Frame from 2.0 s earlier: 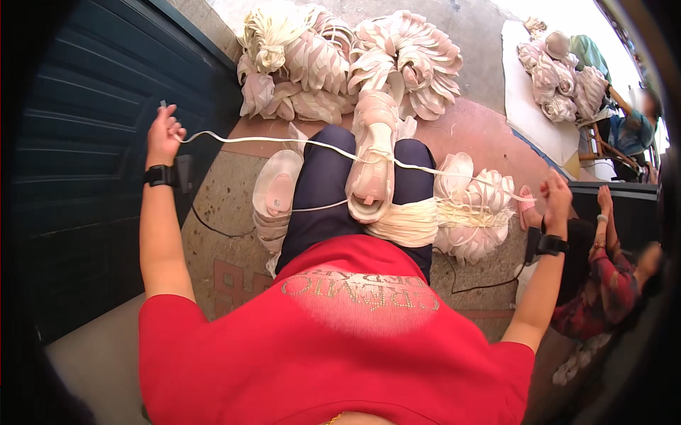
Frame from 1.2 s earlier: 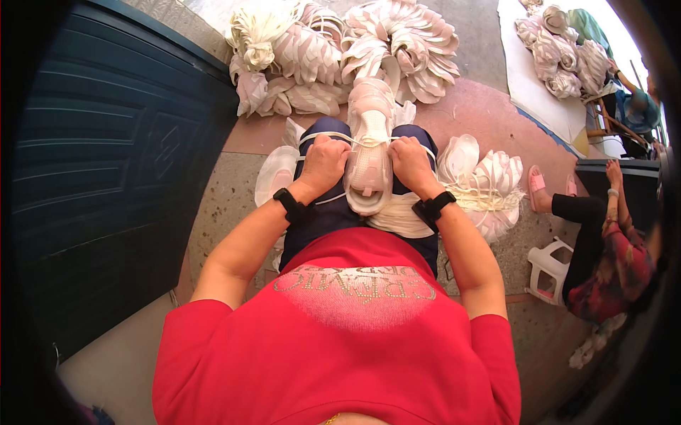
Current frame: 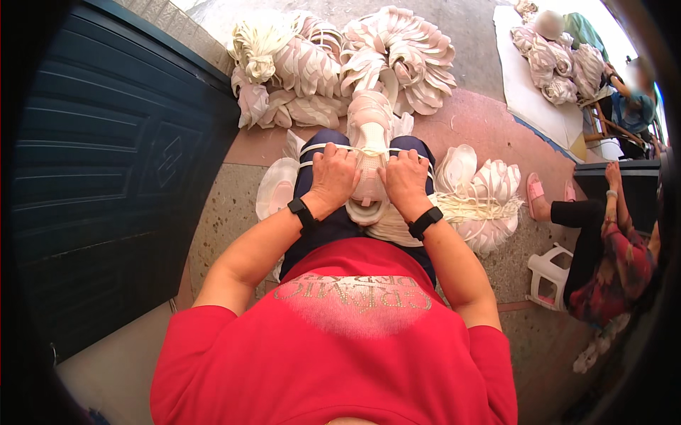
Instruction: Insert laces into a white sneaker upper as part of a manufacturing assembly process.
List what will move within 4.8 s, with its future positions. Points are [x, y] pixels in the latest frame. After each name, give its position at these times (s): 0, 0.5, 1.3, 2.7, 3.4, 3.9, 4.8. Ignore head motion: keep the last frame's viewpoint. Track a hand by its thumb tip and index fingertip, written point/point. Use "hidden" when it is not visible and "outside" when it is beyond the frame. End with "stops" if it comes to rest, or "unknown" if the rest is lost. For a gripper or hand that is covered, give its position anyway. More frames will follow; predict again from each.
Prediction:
cream flat shoelace: [370, 152] [375, 151] [377, 157] [403, 160] [373, 155] stops
left hand: [359, 171]/[353, 160] [366, 142]/[363, 140] [373, 177]/[370, 157] [396, 151]/[392, 141] [354, 152]/[362, 139] [350, 147]/[349, 144] [351, 145]/[357, 144]
right hand: [384, 170]/[394, 166] [391, 166]/[388, 159] [394, 169]/[394, 163] [618, 130]/[617, 122] [368, 182]/[367, 185] [366, 172]/[360, 158] [373, 177]/[372, 181]

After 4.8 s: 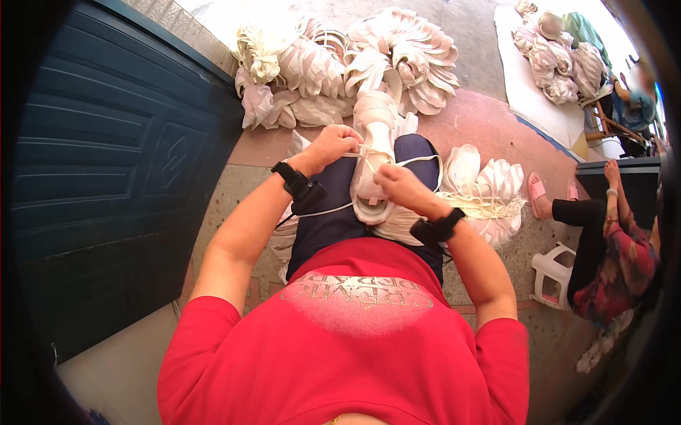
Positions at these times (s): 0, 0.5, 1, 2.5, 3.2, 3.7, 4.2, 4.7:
cream flat shoelace: [373, 154] [382, 154] [375, 157] [374, 157] [374, 155] [390, 157] [379, 154] [400, 165]
left hand: [356, 144]/[362, 143] [351, 148]/[357, 144] [296, 98]/[298, 113] [354, 162]/[352, 162] [363, 175]/[355, 169] [383, 159]/[378, 153] [394, 131]/[388, 122] [391, 147]/[386, 139]

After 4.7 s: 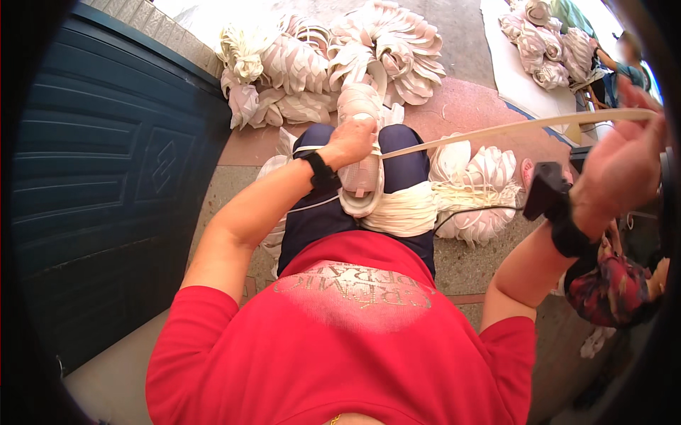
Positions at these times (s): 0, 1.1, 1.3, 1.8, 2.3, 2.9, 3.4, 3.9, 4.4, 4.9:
cream flat shoelace: [381, 155] [358, 151] [356, 151] [370, 158] [359, 154] [359, 152] stops
left hand: [376, 138]/[370, 131] [337, 144]/[340, 140] [339, 144]/[342, 142] [358, 155]/[360, 155] [299, 104]/[304, 119] [318, 131]/[323, 134] [352, 171]/[350, 171] [358, 162]/[357, 164] stops
right hand: [640, 101]/[619, 75] [379, 154]/[378, 161] [519, 111]/[514, 119] [627, 157]/[625, 157] [479, 120]/[476, 114] [380, 173]/[390, 177] [387, 165]/[392, 170] [376, 170]/[376, 151] [375, 160]/[375, 144] [374, 163]/[374, 144]

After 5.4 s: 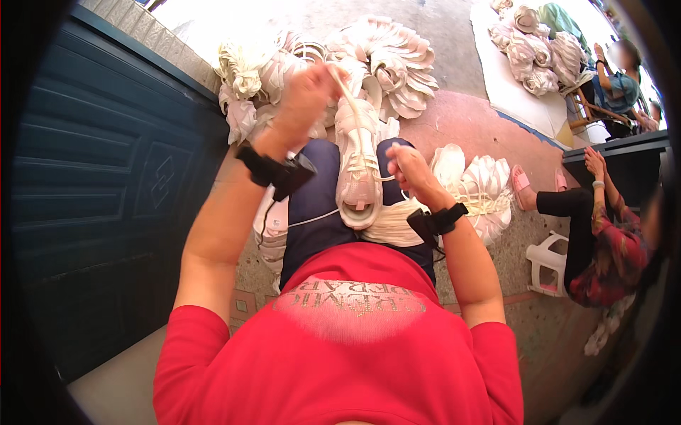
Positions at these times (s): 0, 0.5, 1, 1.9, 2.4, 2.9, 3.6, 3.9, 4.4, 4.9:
cream flat shoelace: [362, 163] [356, 164] [357, 162] [353, 167] [352, 174] [355, 171] [359, 169] [361, 162] [367, 149] [361, 158]
left hand: [341, 84]/[348, 89] [266, 65]/[275, 64] [338, 163]/[340, 151] [271, 123]/[277, 127] [190, 127]/[192, 130] [335, 182]/[337, 184] [361, 178]/[363, 173] [362, 180]/[366, 174] [364, 169]/[363, 163] [360, 173]/[360, 167]
right hand: [393, 150]/[387, 159] [374, 175]/[375, 175] [370, 174]/[366, 168] [367, 169]/[361, 152] [555, 120]/[538, 113] [373, 174]/[368, 161] [374, 173]/[363, 154] [370, 158]/[367, 145] [391, 136]/[390, 123] [364, 164]/[359, 160]

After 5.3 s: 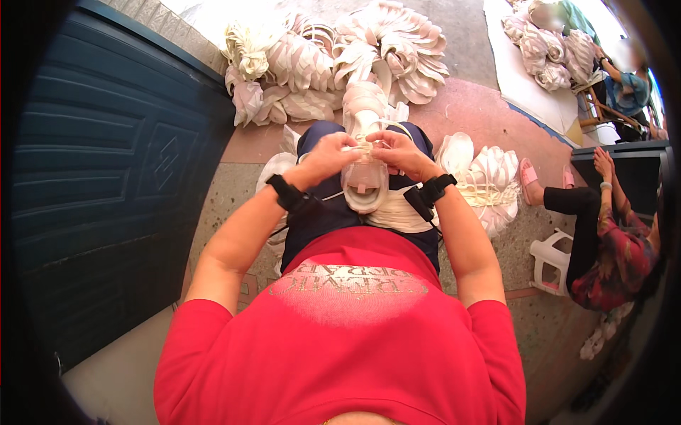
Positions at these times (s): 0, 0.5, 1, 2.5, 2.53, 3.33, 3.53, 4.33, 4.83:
cream flat shoelace: [365, 146] [357, 152] [365, 150] [365, 148] [365, 148] [369, 145] [386, 156] [369, 151] [368, 147]
left hand: [356, 148]/[353, 145] [171, 101]/[178, 96] [345, 172]/[341, 173] [354, 169]/[345, 168] [354, 167]/[345, 167] [386, 123]/[381, 121] [398, 145]/[392, 136] [347, 152]/[357, 132] [348, 149]/[351, 133]
right hand: [374, 152]/[368, 145] [382, 148]/[387, 145] [409, 155]/[408, 159] [384, 165]/[389, 168] [385, 165]/[390, 167] [381, 166]/[384, 166] [426, 120]/[434, 118] [361, 171]/[354, 177] [356, 166]/[355, 166]

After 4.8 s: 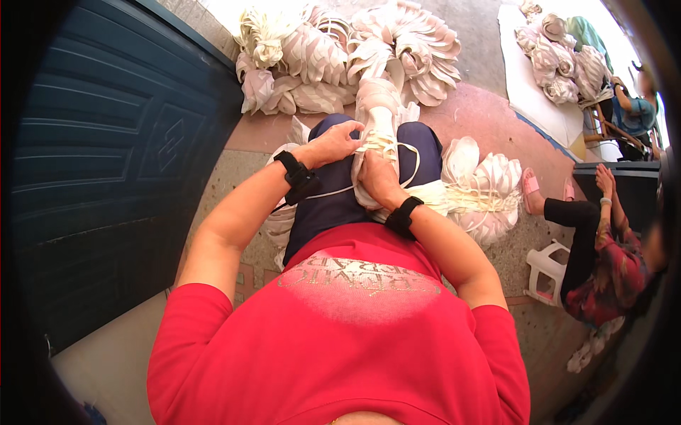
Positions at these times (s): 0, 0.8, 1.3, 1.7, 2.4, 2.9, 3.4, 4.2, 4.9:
left hand: [360, 144]/[363, 128] [379, 155]/[382, 158] [284, 87]/[289, 94] [357, 162]/[355, 168] [346, 160]/[347, 160] [351, 161]/[350, 162] [360, 168]/[352, 167] [363, 158]/[362, 155] [274, 157]/[271, 159]
right hand: [366, 162]/[365, 162] [494, 92]/[466, 86] [476, 127]/[471, 131] [407, 169]/[408, 173] [395, 172]/[394, 169] [398, 168]/[405, 169] [391, 174]/[401, 172] [397, 161]/[399, 159] [442, 166]/[441, 160]

